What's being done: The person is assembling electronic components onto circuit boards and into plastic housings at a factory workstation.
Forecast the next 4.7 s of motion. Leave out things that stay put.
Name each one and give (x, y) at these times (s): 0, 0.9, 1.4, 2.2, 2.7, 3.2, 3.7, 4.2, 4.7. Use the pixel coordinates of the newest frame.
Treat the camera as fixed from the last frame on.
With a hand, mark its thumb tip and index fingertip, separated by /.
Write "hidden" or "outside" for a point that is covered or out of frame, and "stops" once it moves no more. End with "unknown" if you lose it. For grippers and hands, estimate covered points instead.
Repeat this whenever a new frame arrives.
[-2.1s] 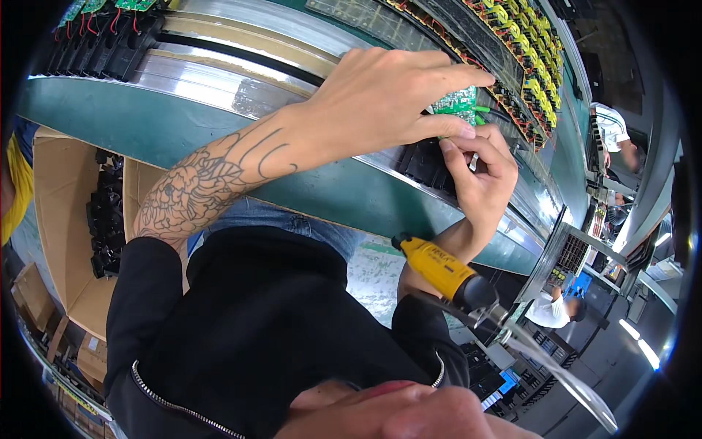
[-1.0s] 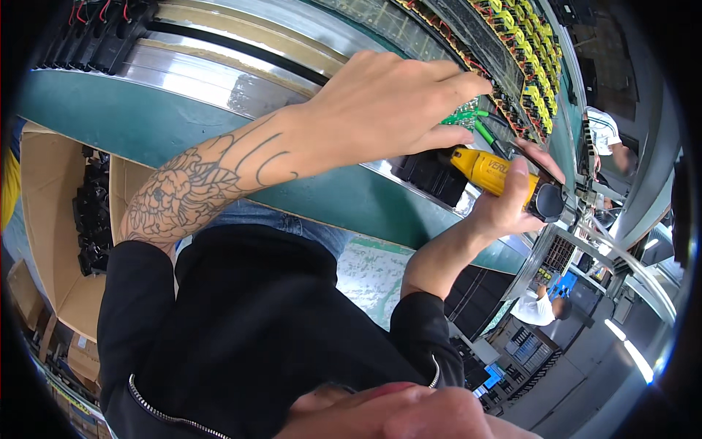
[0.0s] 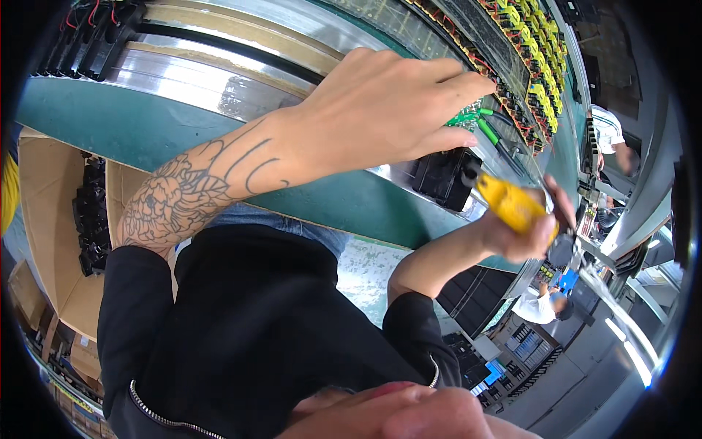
yellow pneumatic tool: (516, 206) (437, 296) stops
green circuit board: (466, 115) (362, 36) hidden hidden hidden hidden hidden hidden hidden
black plastic housing: (432, 173) (237, 66) (134, 38) (77, 45) (77, 45) (77, 45) (77, 45) (77, 45) hidden
green circuit board: hidden hidden hidden hidden (548, 110) (510, 95) (496, 117) (498, 114) (503, 128)
left hand: (453, 126)/(479, 82) (322, 106)/(333, 103) (207, 70)/(217, 47) (197, 95)/(205, 84) (222, 99)/(235, 89) (504, 108)/(490, 56) (484, 101)/(504, 88) (481, 101)/(505, 88) (482, 116)/(511, 110)
right hand: (545, 219)/(559, 190) (487, 185)/(475, 183) (477, 174)/(473, 170) (485, 156)/(489, 143) (530, 114)/(538, 108) (534, 124)/(540, 126) (462, 152)/(494, 146) (459, 152)/(483, 140) (456, 148)/(465, 147)

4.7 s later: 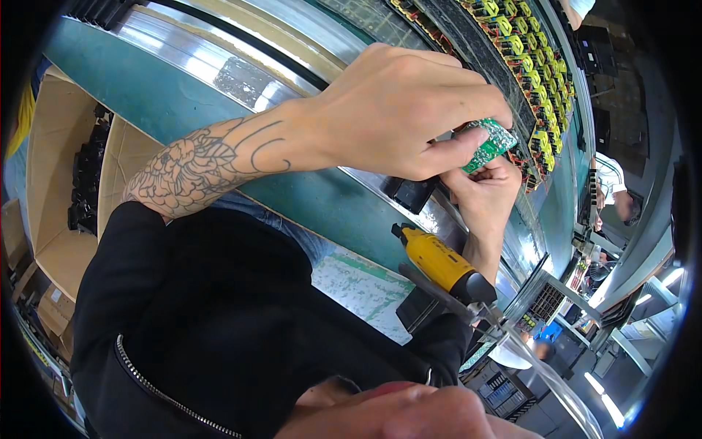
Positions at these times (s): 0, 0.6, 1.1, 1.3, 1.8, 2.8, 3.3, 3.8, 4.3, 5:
yellow pneumatic tool: (441, 263) (441, 263) (441, 263) (441, 263) (427, 253) (480, 197) (495, 217) (370, 341) stops
green circuit board: (487, 145) (490, 154) (474, 155) (460, 151) (427, 129) (426, 132) (426, 131) (465, 164) (466, 137) (467, 133)
left hand: (462, 126)/(492, 121) (468, 137)/(481, 135) (455, 134)/(490, 136) (441, 143)/(478, 136) (411, 129)/(438, 97) (405, 133)/(435, 98) (407, 131)/(438, 100) (470, 156)/(490, 149) (460, 123)/(474, 110) (459, 121)/(472, 106)
right hand: (439, 165)/(447, 164) (440, 169)/(449, 166) (435, 170)/(441, 170) (430, 170)/(436, 160) (428, 343)/(453, 290) (502, 201)/(527, 190) (523, 226)/(548, 210) (443, 183)/(448, 172) (442, 171)/(450, 163) (444, 166)/(452, 154)

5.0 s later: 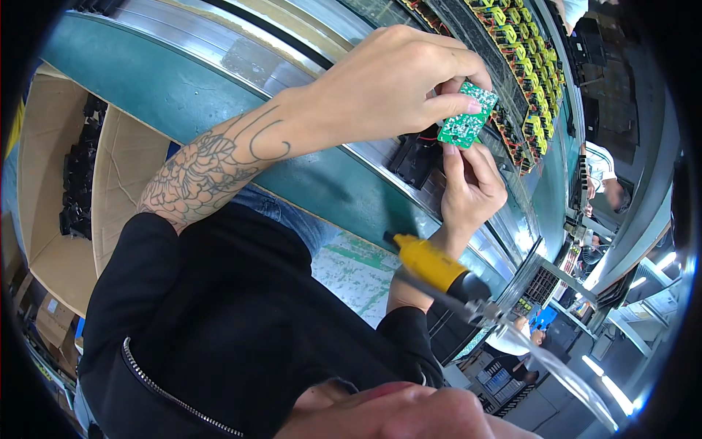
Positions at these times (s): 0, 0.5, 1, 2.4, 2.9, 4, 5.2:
yellow pneumatic tool: (434, 267) (434, 267) (434, 267) (434, 267) (494, 220) (498, 190) (486, 199)
green circuit board: (467, 115) (467, 119) (466, 118) (466, 138) (466, 135) (461, 138) outside
left hand: (462, 103)/(474, 89) (462, 106)/(476, 91) (459, 107)/(474, 90) (465, 125)/(478, 110) (459, 118)/(468, 101) (443, 116)/(459, 102) (75, 105)/(67, 92)

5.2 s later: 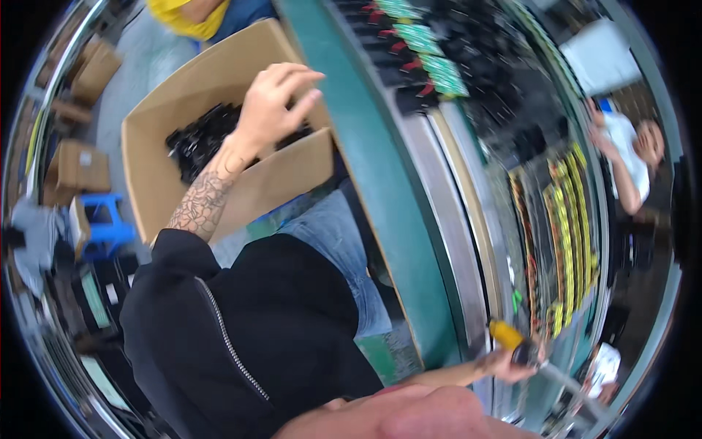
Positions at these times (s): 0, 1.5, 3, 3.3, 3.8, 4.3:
yellow pneumatic tool: (509, 338) hidden (508, 367) stops
left hand: (317, 102)/(318, 87) (293, 149)/(286, 132) (497, 78)/(469, 56) (526, 69)/(509, 58) (513, 49)/(495, 51) (509, 147)/(505, 136)
right hand: (520, 350)/(534, 347) (524, 367)/(514, 360) (523, 336)/(507, 336) stops

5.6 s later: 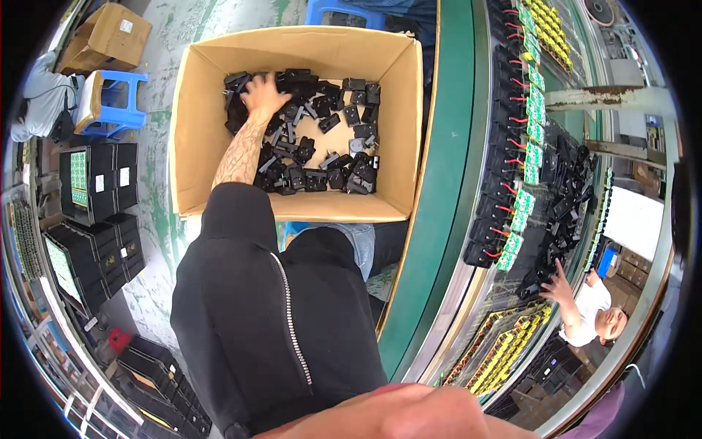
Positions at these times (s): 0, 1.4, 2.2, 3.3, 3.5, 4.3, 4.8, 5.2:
black plastic housing: hidden (397, 163) (420, 344) (427, 352) stops
black plastic housing: hidden (396, 144) (446, 350) (442, 382) (428, 376) (423, 378) (420, 380) (427, 365)
black plastic housing: hidden (396, 102) (462, 311) (457, 307) (444, 310) (434, 346) (433, 337) (433, 337)
black plastic housing: hidden (389, 131) (454, 330) (453, 325) (439, 326) (435, 340) (437, 337) (446, 326)
left hand: (286, 100)/(264, 82) (393, 177)/(416, 120) (450, 351)/(467, 329) (450, 342)/(466, 323) (431, 331)/(465, 325) (417, 344)/(445, 353) (420, 341)/(442, 339) (420, 317)/(432, 312)
right hand: (453, 411)/(445, 406) (431, 406)/(430, 399) (415, 355)/(430, 365) (426, 362)/(437, 373) (419, 361)/(426, 369) (440, 360)/(450, 364) (405, 378)/(414, 382) (417, 370)/(421, 368)

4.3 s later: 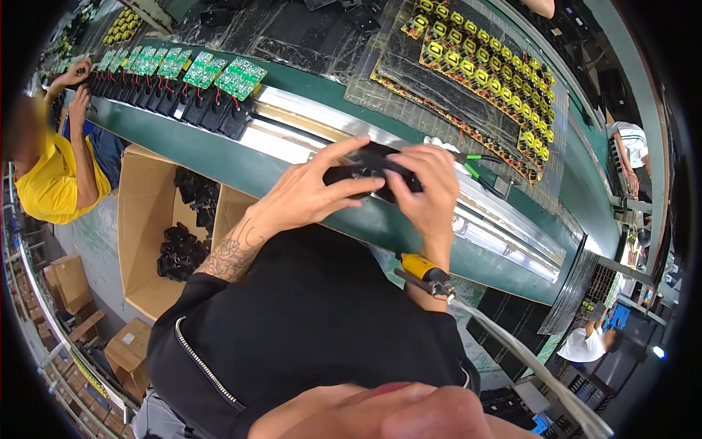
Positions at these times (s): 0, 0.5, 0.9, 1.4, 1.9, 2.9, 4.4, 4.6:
black plastic housing: (433, 199) (438, 202) (410, 187) (410, 187) (410, 187) (410, 187) hidden hidden
black plastic housing: (393, 167) (375, 167) (375, 167) (375, 167) (375, 167) (375, 167) hidden hidden
black plastic housing: (346, 178) (363, 166) (339, 155) (339, 155) (339, 155) (339, 155) hidden hidden
bunch of black plastic housings: hidden hidden hidden hidden hidden (212, 183) (408, 137) (395, 133)
black plastic housing: hidden hidden hidden hidden hidden hidden (452, 195) (495, 206)
left hand: (352, 200)/(373, 166) (359, 191)/(369, 159) (303, 193)/(310, 174) (206, 227)/(196, 229) (226, 217)/(221, 226) (223, 180)/(222, 188) (408, 145)/(408, 129) (393, 135)/(399, 129)
right hand: (396, 171)/(401, 160) (442, 215)/(452, 207) (429, 198)/(431, 190) (479, 183)/(471, 183) (484, 182)/(475, 183) (479, 190)/(473, 188) (452, 205)/(482, 188) (485, 217)/(510, 210)

